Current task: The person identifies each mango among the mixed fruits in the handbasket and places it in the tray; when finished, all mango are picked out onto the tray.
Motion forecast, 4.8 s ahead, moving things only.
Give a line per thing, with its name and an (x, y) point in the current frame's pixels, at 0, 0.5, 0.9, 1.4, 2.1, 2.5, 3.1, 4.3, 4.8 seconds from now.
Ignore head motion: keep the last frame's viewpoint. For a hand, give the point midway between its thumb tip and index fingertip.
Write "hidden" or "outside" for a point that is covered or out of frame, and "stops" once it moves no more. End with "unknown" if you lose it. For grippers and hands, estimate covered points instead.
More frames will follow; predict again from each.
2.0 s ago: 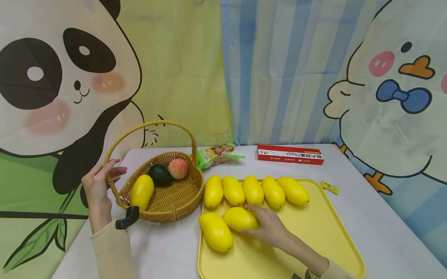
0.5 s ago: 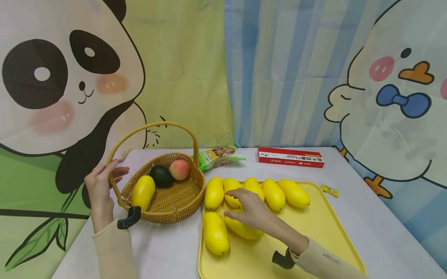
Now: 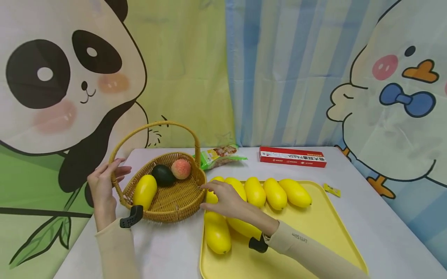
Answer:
yellow mango: (145, 193) (145, 193) (145, 193) (145, 193) (145, 193) (145, 192) (144, 193) (154, 201) (160, 198)
right hand: (199, 198) (182, 191) (172, 189) (160, 188) (147, 185) (143, 184) (141, 188) (139, 202) (145, 201)

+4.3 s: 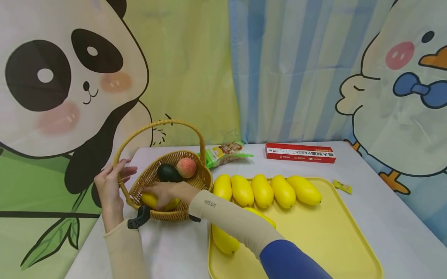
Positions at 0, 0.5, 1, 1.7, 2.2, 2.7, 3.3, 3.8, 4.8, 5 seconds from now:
yellow mango: (160, 201) (166, 199) (165, 194) (172, 191) (183, 192) (202, 193) (230, 200) (250, 203) (272, 211) (274, 215)
right hand: (145, 202) (151, 201) (150, 195) (158, 189) (170, 188) (186, 189) (216, 197) (239, 199) (263, 208) (265, 211)

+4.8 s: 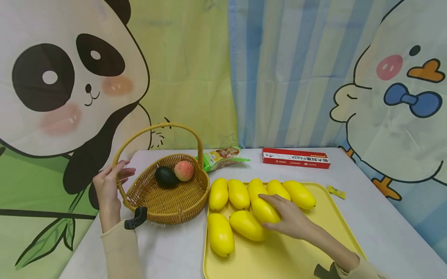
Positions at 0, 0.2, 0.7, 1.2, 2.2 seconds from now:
yellow mango: (267, 213) (269, 217) (269, 223) (268, 228) (270, 231)
right hand: (259, 210) (260, 213) (259, 220) (259, 225) (261, 225)

